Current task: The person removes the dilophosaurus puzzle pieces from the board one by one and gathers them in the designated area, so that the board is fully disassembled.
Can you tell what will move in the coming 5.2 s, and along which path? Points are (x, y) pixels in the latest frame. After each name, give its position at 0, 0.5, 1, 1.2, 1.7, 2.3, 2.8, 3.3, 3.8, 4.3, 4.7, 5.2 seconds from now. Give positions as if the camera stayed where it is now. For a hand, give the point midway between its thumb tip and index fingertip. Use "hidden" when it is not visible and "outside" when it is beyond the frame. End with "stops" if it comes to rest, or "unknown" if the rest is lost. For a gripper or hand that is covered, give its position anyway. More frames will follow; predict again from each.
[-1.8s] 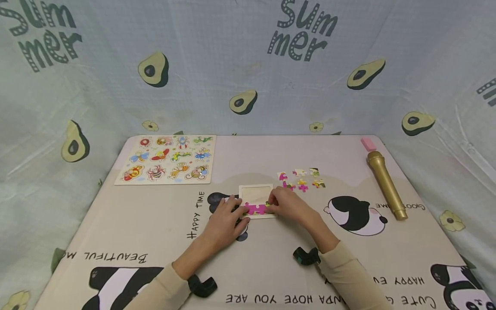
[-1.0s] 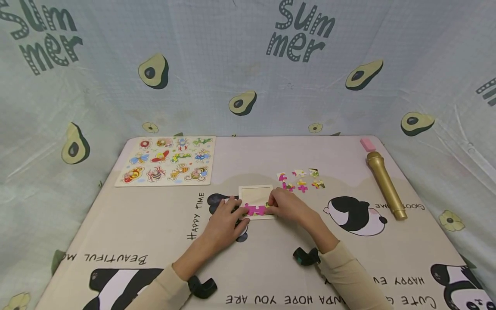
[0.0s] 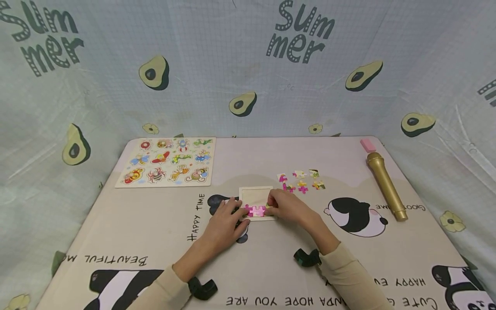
green and pink jigsaw piece: (270, 208) (270, 208) (270, 208) (270, 208) (269, 208) (270, 209) (270, 209) (270, 208) (270, 208) (276, 203) (289, 193) (294, 191)
right hand: (264, 210) (264, 209) (264, 209) (263, 209) (263, 206) (263, 206) (264, 206) (263, 207) (265, 207) (273, 198) (286, 191) (292, 188)

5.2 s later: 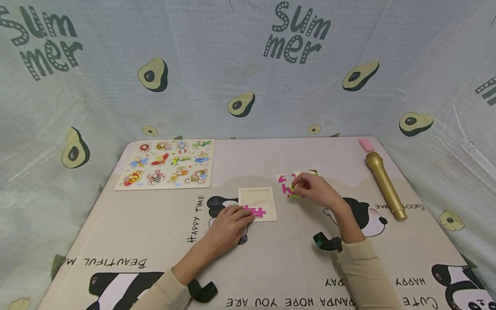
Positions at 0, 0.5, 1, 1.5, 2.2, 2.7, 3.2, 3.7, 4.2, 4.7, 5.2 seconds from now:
pink jigsaw piece: (259, 212) (259, 212) (259, 212) (259, 212) (259, 212) (259, 212) (258, 211) (278, 196) (300, 191) (307, 198) (305, 200)
right hand: (291, 189) (290, 189) (282, 197) (279, 199) (262, 210) (258, 213) (260, 209) (281, 195) (302, 190) (308, 195) (305, 197)

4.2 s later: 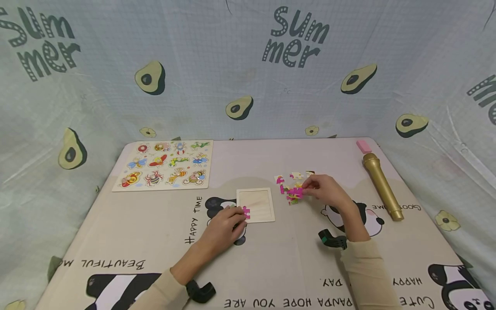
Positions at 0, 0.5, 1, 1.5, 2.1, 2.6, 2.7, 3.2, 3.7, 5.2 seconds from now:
pink jigsaw piece: (298, 192) (306, 199) (303, 201) stops
pink and green corner jigsaw piece: (245, 212) (245, 212) (245, 212) (245, 212) (245, 212) (245, 212) (244, 213) (244, 213) (249, 210) (317, 197)
right hand: (300, 191) (306, 196) (304, 198) (302, 196) (261, 202) (246, 214) (245, 215) (244, 213) (249, 208) (315, 192)

